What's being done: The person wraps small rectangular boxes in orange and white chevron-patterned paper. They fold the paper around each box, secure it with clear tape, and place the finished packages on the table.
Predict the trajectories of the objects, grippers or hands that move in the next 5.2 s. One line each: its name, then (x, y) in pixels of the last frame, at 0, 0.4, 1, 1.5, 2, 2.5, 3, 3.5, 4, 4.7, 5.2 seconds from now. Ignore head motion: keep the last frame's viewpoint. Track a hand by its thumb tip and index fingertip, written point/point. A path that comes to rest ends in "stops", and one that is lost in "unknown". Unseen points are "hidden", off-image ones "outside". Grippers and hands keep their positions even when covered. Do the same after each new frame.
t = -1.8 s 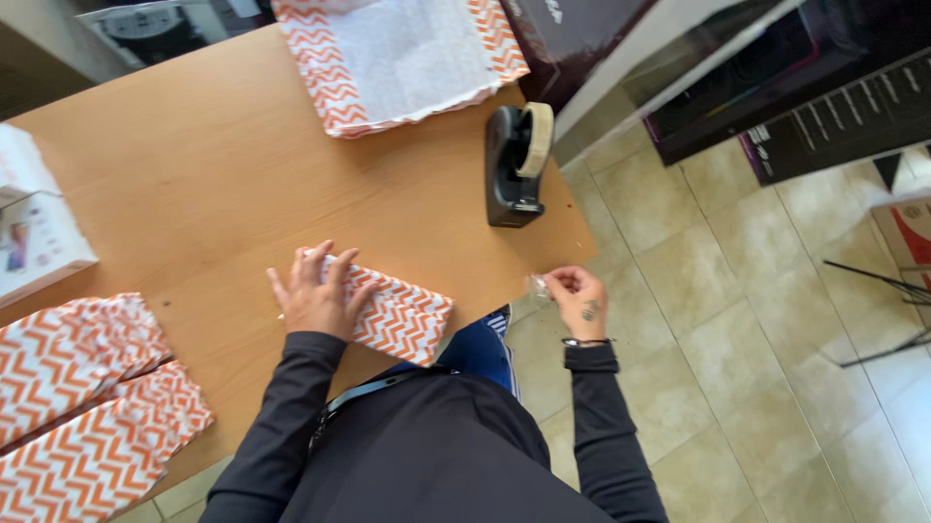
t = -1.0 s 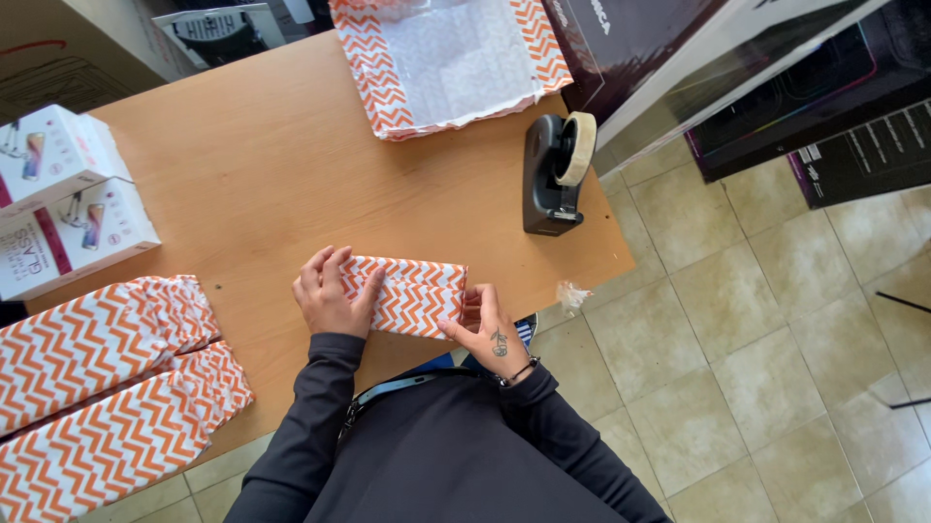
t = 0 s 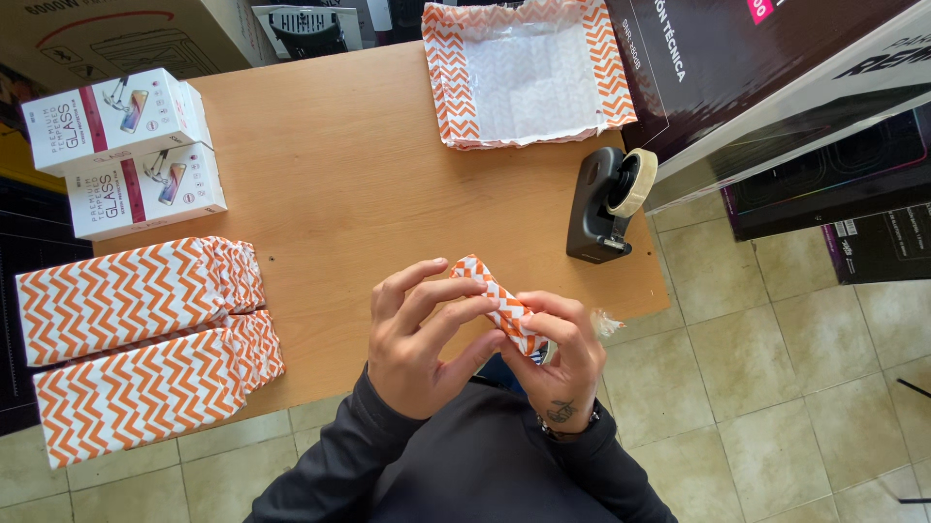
orange and white chevron wrapping paper: (495, 305) (513, 296) (540, 304) (548, 308) (539, 313) (520, 311) (513, 308) (487, 331) (448, 372) (421, 392) (417, 393)
left hand: (506, 331)/(495, 303) (507, 333)/(484, 313) (496, 336)/(481, 309) (481, 319)/(478, 300) (476, 316)/(481, 277) (477, 320)/(472, 281) (475, 320)/(465, 285) (450, 314)/(451, 251) (467, 308)/(477, 306) (473, 412)/(461, 329) (469, 406)/(453, 326)
right hand: (489, 327)/(522, 319) (496, 338)/(517, 334) (498, 336)/(503, 343) (491, 335)/(498, 340) (488, 334)/(505, 339) (484, 340)/(506, 343) (485, 339)/(509, 346) (504, 350)/(545, 338) (490, 359)/(483, 346) (470, 362)/(482, 363) (465, 347)/(477, 354)

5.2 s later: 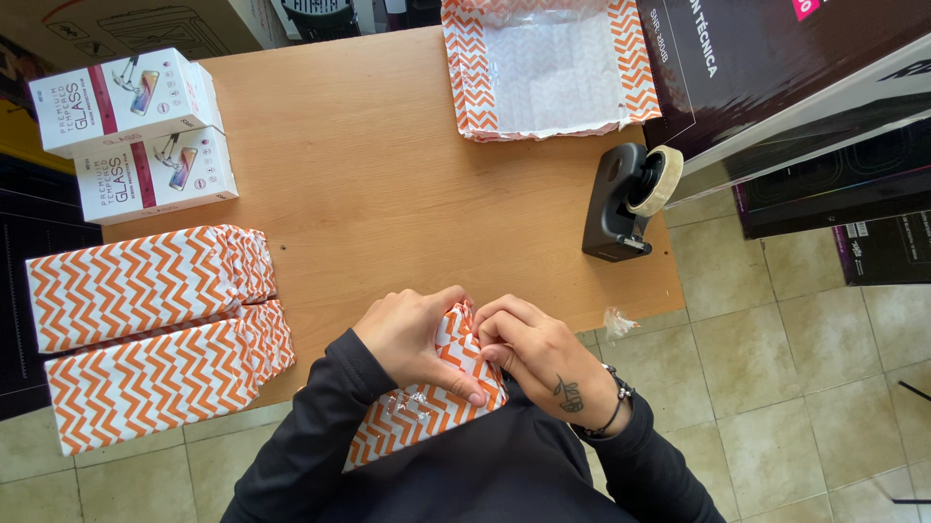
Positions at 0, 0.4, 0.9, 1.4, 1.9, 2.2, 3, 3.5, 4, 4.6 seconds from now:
orange and white chevron wrapping paper: (431, 392) (439, 376) (457, 356) (433, 306) (483, 328) (471, 353) (432, 400) (430, 412) stops
small piece of clear tape: hidden hidden (515, 329) (620, 323) hidden hidden hidden hidden hidden hidden
left hand: (483, 408)/(466, 324) (489, 391)/(458, 312) (488, 391)/(462, 301) (434, 331)/(414, 274) (486, 348)/(476, 308) (480, 384)/(470, 322) (463, 366)/(461, 326) (469, 381)/(465, 345) (459, 337)/(461, 352) (471, 339)/(452, 355)
right hand: (481, 348)/(492, 355) (492, 328)/(495, 349) (536, 321)/(525, 336) (629, 318)/(633, 323) (590, 347)/(596, 317) (490, 361)/(488, 332) (480, 355)/(473, 361) (474, 357)/(474, 357) (474, 366)/(473, 368) (480, 357)/(485, 362)

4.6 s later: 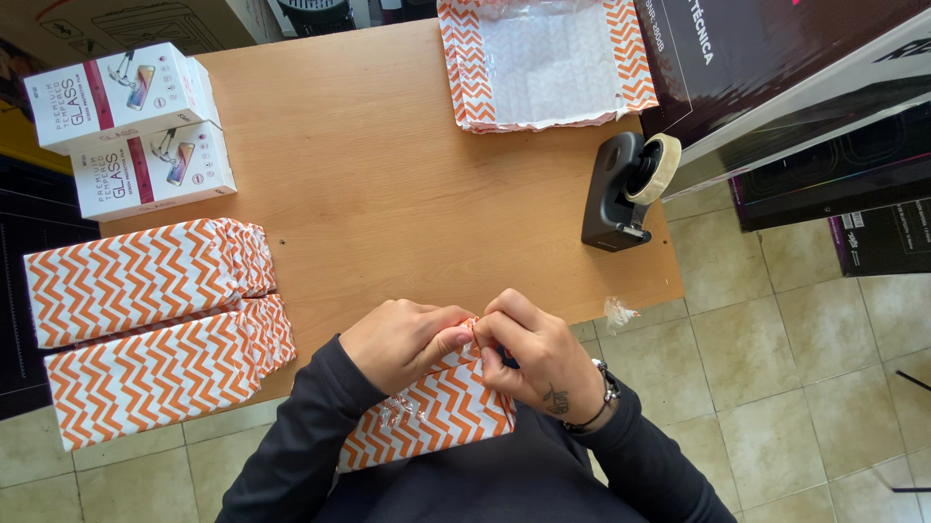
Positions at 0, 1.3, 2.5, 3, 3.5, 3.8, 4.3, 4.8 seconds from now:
orange and white chevron wrapping paper: (431, 404) (430, 383) (438, 389) (437, 392) (439, 385) (458, 362) (466, 333) (461, 331)
left hand: (473, 326)/(453, 343) (459, 311)/(462, 310) (470, 318)/(482, 301) (467, 307)/(483, 300) (463, 302)/(483, 296) (472, 330)/(476, 295) (491, 355)/(476, 312) (501, 355)/(492, 336)
right hand: (481, 343)/(487, 348) (477, 326)/(476, 326) (487, 322)/(487, 330) (474, 327)/(483, 329) (478, 321)/(479, 320) (504, 314)/(495, 329) (499, 405)/(522, 301) (530, 328)/(517, 336)

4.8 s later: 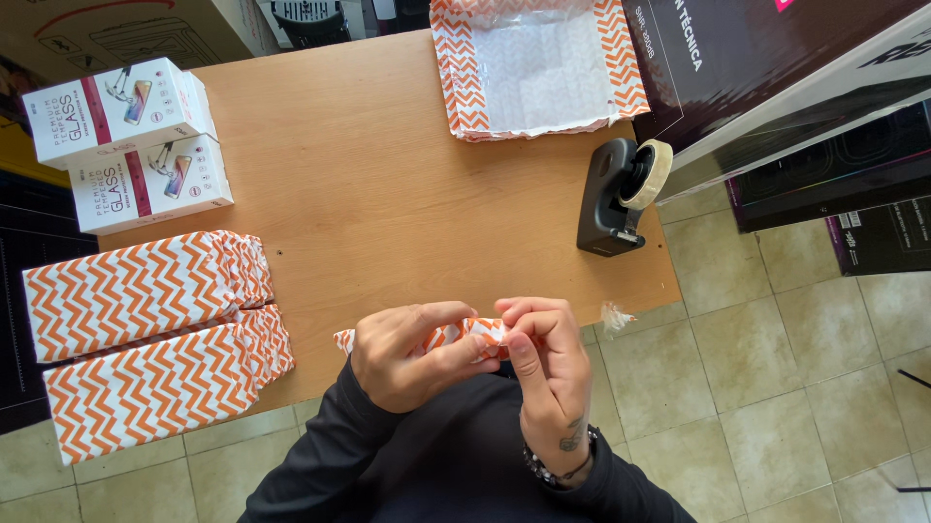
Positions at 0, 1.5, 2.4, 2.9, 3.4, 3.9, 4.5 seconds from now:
orange and white chevron wrapping paper: (454, 338) (478, 322) (480, 353) (482, 350) (484, 322) (472, 287) (489, 291)
left hand: (495, 362)/(484, 343) (453, 309)/(438, 279) (438, 332)/(434, 277) (416, 294)/(413, 281) (418, 324)/(415, 327) (436, 317)/(419, 265) (419, 318)/(417, 288)
right hand: (522, 335)/(510, 343) (512, 306)/(510, 262) (476, 304)/(446, 288) (474, 298)/(453, 299) (468, 274)/(456, 275) (458, 250)/(458, 221) (532, 251)/(524, 248)

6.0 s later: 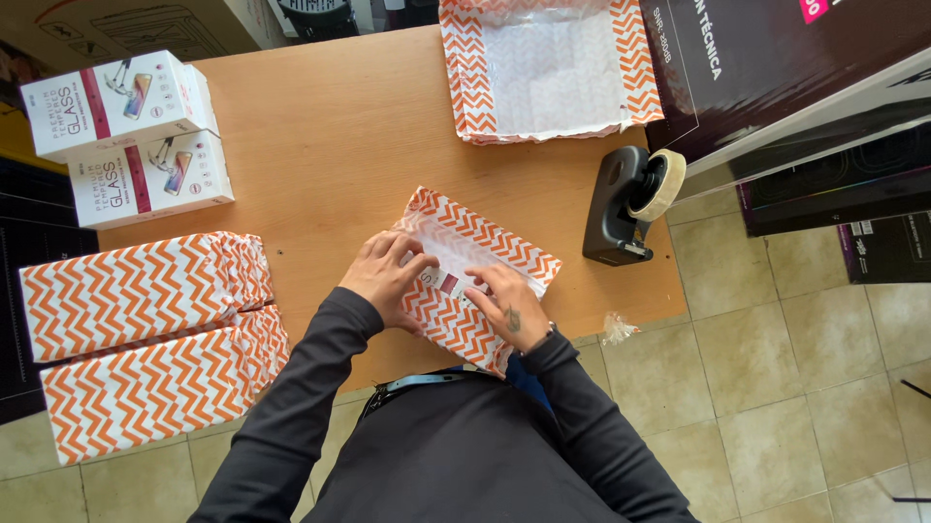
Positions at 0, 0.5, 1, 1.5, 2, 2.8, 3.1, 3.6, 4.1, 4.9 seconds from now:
left hand: (419, 340)/(431, 262) (423, 342)/(418, 285) (423, 333)/(406, 253) (409, 326)/(389, 270) (409, 313)/(384, 294) (442, 299)/(435, 292) (429, 286)/(432, 281) (453, 289)/(436, 282) (459, 303)/(447, 296) (447, 286)/(435, 283)
right hand: (464, 289)/(464, 273) (461, 292)/(465, 277) (463, 293)/(466, 277) (464, 292)/(466, 278) (466, 290)/(464, 280) (462, 286)/(462, 278) (461, 283)/(462, 275) (461, 284)/(462, 276) (462, 282)/(462, 273) (464, 296)/(467, 292)

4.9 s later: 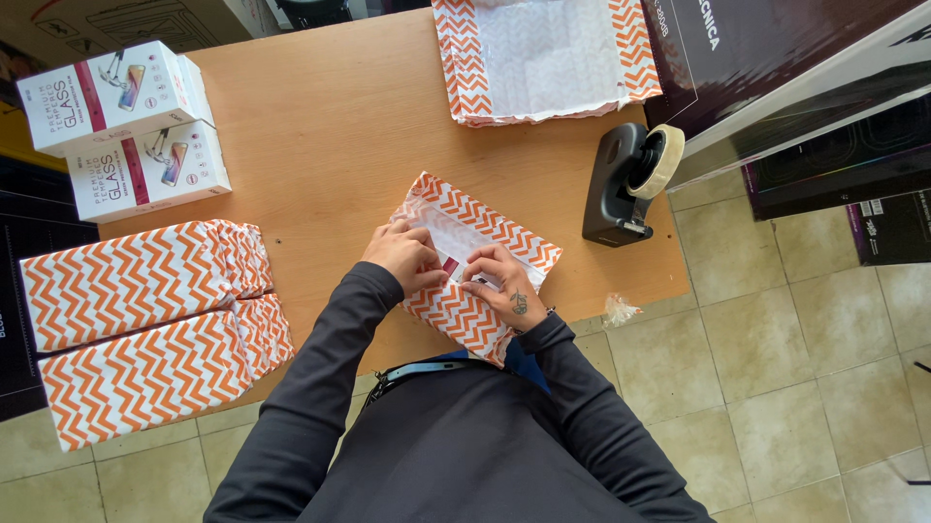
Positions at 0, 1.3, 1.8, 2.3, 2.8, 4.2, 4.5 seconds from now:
orange and white chevron wrapping paper: (468, 269) (452, 257) (469, 252) (455, 252) (449, 258) (453, 258) (491, 167)
white tempered glass box: (451, 269) (455, 270) (455, 250) (457, 249) (207, 146) (118, 159) (118, 159)
left hand: (444, 276)/(431, 273) (433, 295)/(424, 269) (408, 270)/(401, 274) (404, 323)/(376, 234) (417, 331)/(360, 224) (380, 288)/(365, 281) (401, 201)/(388, 181)
right hand: (460, 284)/(462, 281) (601, 299)/(659, 311) (479, 281)/(483, 253) (470, 291)/(493, 260) (285, 153)/(282, 120) (548, 271)/(539, 262) (609, 194)/(611, 170)

